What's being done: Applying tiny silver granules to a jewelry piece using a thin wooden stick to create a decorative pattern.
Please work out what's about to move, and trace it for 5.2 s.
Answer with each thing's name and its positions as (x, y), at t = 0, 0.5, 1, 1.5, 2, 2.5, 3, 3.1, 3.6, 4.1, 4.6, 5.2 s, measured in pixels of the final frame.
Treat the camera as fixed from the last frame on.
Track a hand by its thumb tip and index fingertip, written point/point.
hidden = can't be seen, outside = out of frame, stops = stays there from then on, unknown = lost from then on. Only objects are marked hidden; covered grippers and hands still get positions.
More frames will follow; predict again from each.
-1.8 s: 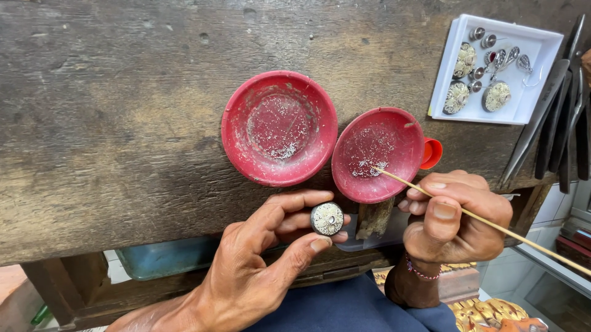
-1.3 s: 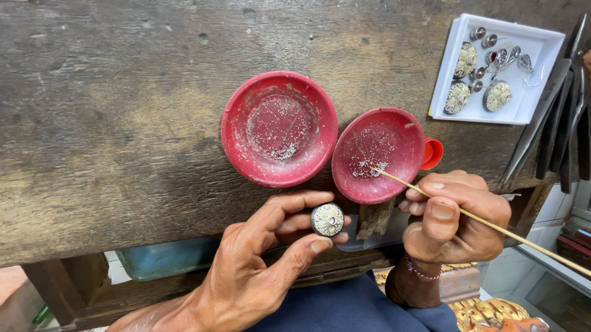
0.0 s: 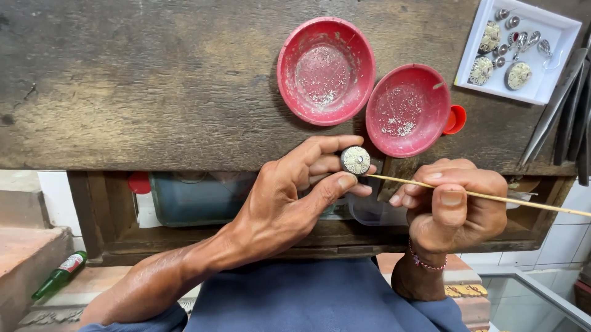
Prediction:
right hand: (453, 182)/(437, 178) (443, 183)/(430, 180) (439, 183)/(426, 180) (444, 182)/(431, 179) (439, 185)/(425, 180) (436, 181)/(422, 179) (437, 180)/(423, 178) (437, 180)/(424, 178) (436, 181)/(425, 177) (442, 182)/(428, 177) (438, 181)/(428, 177) (442, 184)/(429, 179)

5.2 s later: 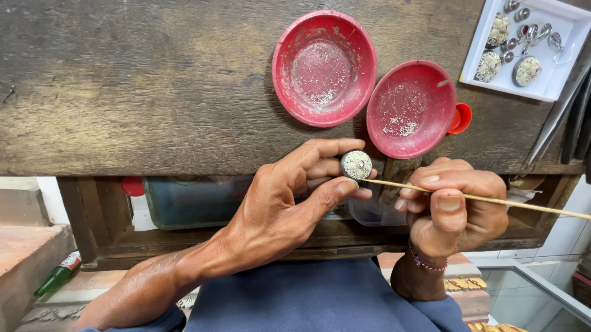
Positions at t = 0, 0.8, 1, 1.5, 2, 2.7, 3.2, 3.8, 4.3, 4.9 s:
thin wooden stick: (479, 198) (480, 199) (480, 199) (481, 200) (491, 202) (499, 224) (506, 222) (515, 207) (556, 201) (558, 197)
right hand: (447, 188)/(433, 182) (444, 189)/(428, 182) (443, 191)/(428, 183) (448, 190)/(436, 184) (455, 189)/(439, 182) (463, 200)/(446, 186) (477, 202)/(477, 185) (503, 190)/(510, 177) (519, 162)/(517, 156) (515, 153)/(508, 149)

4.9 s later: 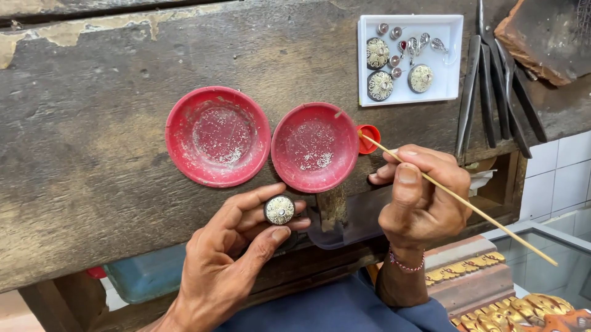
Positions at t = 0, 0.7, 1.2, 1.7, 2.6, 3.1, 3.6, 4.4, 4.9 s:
thin wooden stick: (459, 199) (458, 199) (464, 206) (400, 236) (398, 240) (396, 241) (396, 241) (402, 237) (399, 236)
right hand: (412, 165)/(409, 160) (414, 165)/(414, 159) (425, 180)/(426, 169) (362, 228)/(368, 214) (351, 228)/(348, 215) (347, 228)/(345, 215) (349, 227)/(346, 214) (356, 225)/(355, 212) (351, 225)/(350, 211)

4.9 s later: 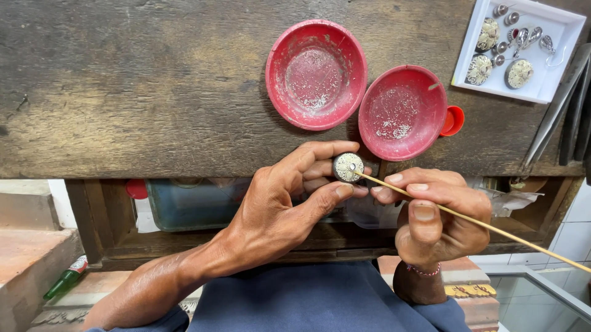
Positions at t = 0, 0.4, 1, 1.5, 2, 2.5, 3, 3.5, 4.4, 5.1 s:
thin wooden stick: (476, 220) (470, 224) (470, 225) (512, 212) (506, 207) (512, 203) (512, 202) (520, 196) (524, 197) (505, 195)
right hand: (423, 199)/(420, 188) (421, 201)/(415, 191) (422, 200)/(418, 192) (470, 178)/(472, 171) (456, 168)/(455, 165) (460, 163)/(461, 161) (459, 164)/(459, 162) (476, 159)/(476, 156) (477, 157)/(474, 153) (480, 164)/(475, 155)

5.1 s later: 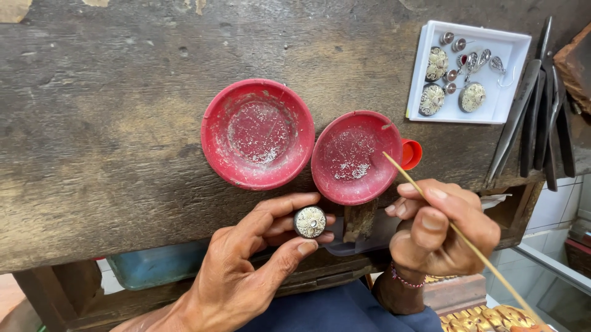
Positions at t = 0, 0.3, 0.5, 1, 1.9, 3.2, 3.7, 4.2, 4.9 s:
thin wooden stick: (463, 239) (417, 239) (402, 238) (452, 239) (476, 247) (475, 244) (480, 238) (451, 254) (441, 265)
right hand: (437, 207)/(432, 193) (407, 209)/(396, 197) (394, 197)/(387, 181) (441, 227)/(435, 198) (422, 207)/(421, 200) (420, 204)/(417, 197) (442, 217)/(434, 202) (423, 249)/(415, 231) (399, 250)/(390, 235)

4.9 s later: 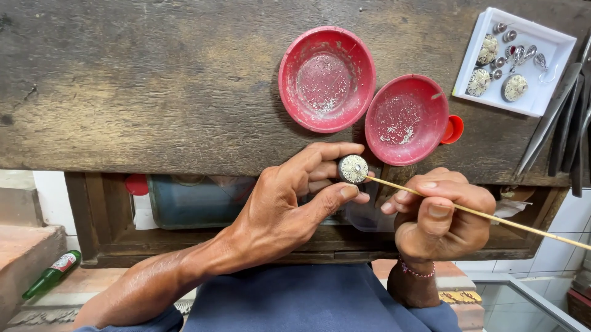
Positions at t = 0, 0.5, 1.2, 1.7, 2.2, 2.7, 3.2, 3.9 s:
right hand: (444, 196)/(430, 192) (436, 197)/(426, 190) (433, 195)/(423, 189) (431, 194)/(422, 188) (441, 196)/(429, 189) (439, 195)/(426, 187) (437, 192)/(425, 188) (435, 202)/(431, 194)

